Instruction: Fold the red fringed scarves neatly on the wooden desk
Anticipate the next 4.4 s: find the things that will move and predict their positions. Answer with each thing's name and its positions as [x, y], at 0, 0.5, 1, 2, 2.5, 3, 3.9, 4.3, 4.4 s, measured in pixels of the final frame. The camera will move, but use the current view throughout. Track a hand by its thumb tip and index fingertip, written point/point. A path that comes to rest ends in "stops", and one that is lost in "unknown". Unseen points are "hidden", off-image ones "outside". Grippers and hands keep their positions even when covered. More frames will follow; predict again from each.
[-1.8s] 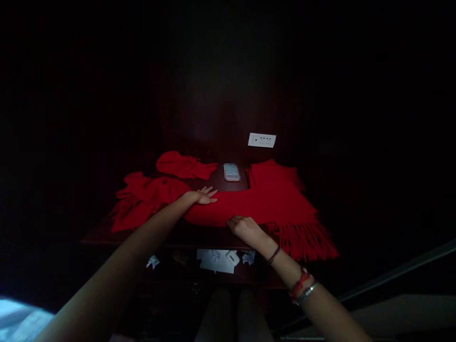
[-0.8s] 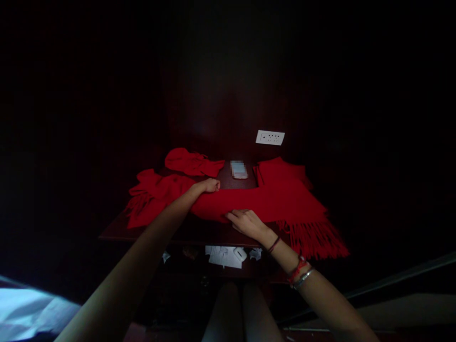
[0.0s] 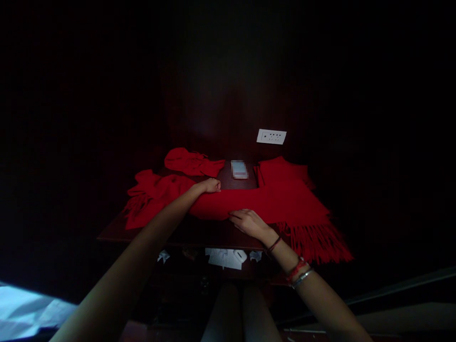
red fringed scarf: [229, 203] [230, 204] [230, 202] [228, 194] [265, 188] [274, 203] [265, 205] [248, 207] [247, 208]
left hand: [218, 191]/[219, 191] [218, 190]/[220, 191] [218, 191]/[221, 191] [229, 176]/[232, 179] [283, 163]/[284, 164] unknown
right hand: [234, 223]/[230, 221] [233, 221]/[230, 220] [232, 216]/[231, 216] [246, 212]/[242, 209] [320, 197]/[308, 192] [333, 211]/[323, 206] [322, 210]/[311, 201] [309, 211]/[300, 204] [309, 211]/[300, 206]

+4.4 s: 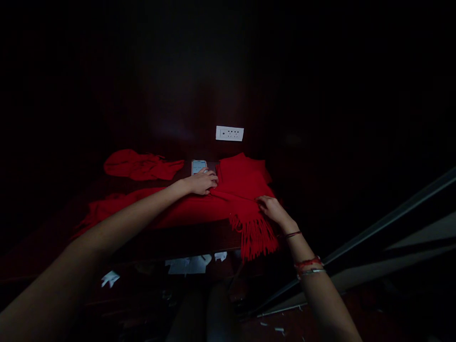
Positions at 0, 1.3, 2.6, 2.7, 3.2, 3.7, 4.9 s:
red fringed scarf: [201, 209] [186, 202] [167, 188] [163, 200] [166, 214] [176, 209] [169, 215]
left hand: [210, 193]/[212, 192] [151, 194]/[152, 184] [78, 154]/[70, 153] [49, 154]/[35, 149] [129, 212]/[146, 206] [163, 221]/[170, 220] [237, 202]/[243, 201]
right hand: [261, 204]/[254, 200] [245, 198]/[243, 194] [224, 198]/[218, 196] [225, 199]/[217, 195] [231, 205]/[223, 195] [245, 210]/[240, 205] [260, 203]/[257, 198]

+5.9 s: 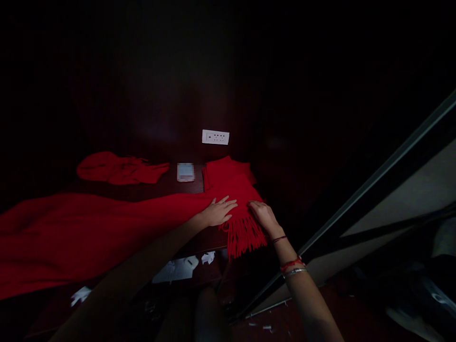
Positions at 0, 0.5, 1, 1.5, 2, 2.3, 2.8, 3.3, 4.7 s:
left hand: [231, 216]/[237, 207] [241, 205]/[246, 199] [239, 207]/[245, 201] [243, 207]/[241, 200] [239, 204]/[240, 199] [237, 205]/[238, 206] [238, 204]/[238, 202] [232, 206]/[234, 206] [227, 222]/[235, 207]

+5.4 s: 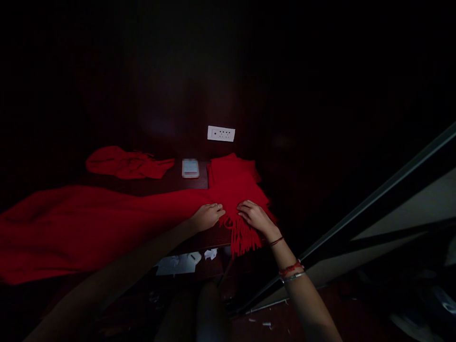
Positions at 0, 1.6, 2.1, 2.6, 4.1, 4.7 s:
red fringed scarf: [160, 214] [166, 215] [169, 216] [168, 217] [161, 208] [163, 212]
left hand: [219, 215]/[224, 215] [197, 190]/[197, 188] [200, 189]/[200, 188] [199, 192]/[201, 183] [156, 230]/[169, 226] [146, 225]/[150, 224]
right hand: [239, 213]/[235, 210] [226, 177]/[224, 178] [227, 178]/[225, 178] [223, 184]/[221, 179] [216, 219]/[215, 219] [206, 223]/[204, 219]

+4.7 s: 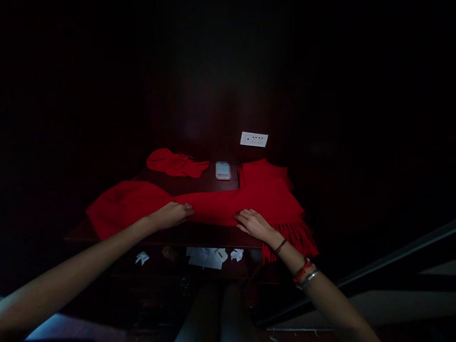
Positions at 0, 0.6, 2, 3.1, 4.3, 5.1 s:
left hand: [189, 216]/[191, 216] [188, 215]/[187, 215] [215, 223]/[221, 223] [240, 213]/[244, 205] [210, 213]/[213, 215] [185, 216]/[190, 216]
right hand: [239, 224]/[236, 219] [229, 226]/[225, 216] [252, 222]/[248, 220] [260, 219]/[255, 214] [249, 226]/[243, 219] [241, 223]/[238, 219]

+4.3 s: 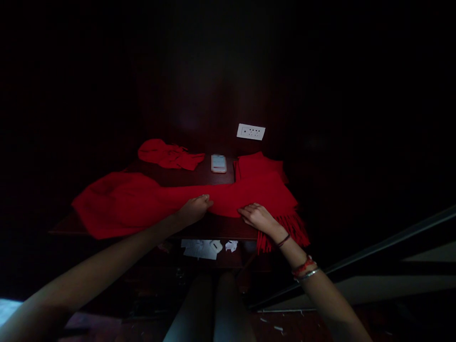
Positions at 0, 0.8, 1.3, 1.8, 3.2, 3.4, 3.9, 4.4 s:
left hand: [205, 207]/[209, 208] [179, 209]/[185, 209] [169, 209]/[173, 210] [126, 179]/[134, 179] [186, 216]/[191, 210] [188, 213]/[196, 211] [189, 212]/[194, 211] [182, 215]/[187, 215]
right hand: [244, 219]/[239, 212] [236, 216]/[234, 212] [231, 216]/[232, 218] [233, 215]/[231, 214] [225, 215]/[223, 213] [219, 215]/[217, 214] [217, 214]/[215, 212] [220, 215]/[218, 216]

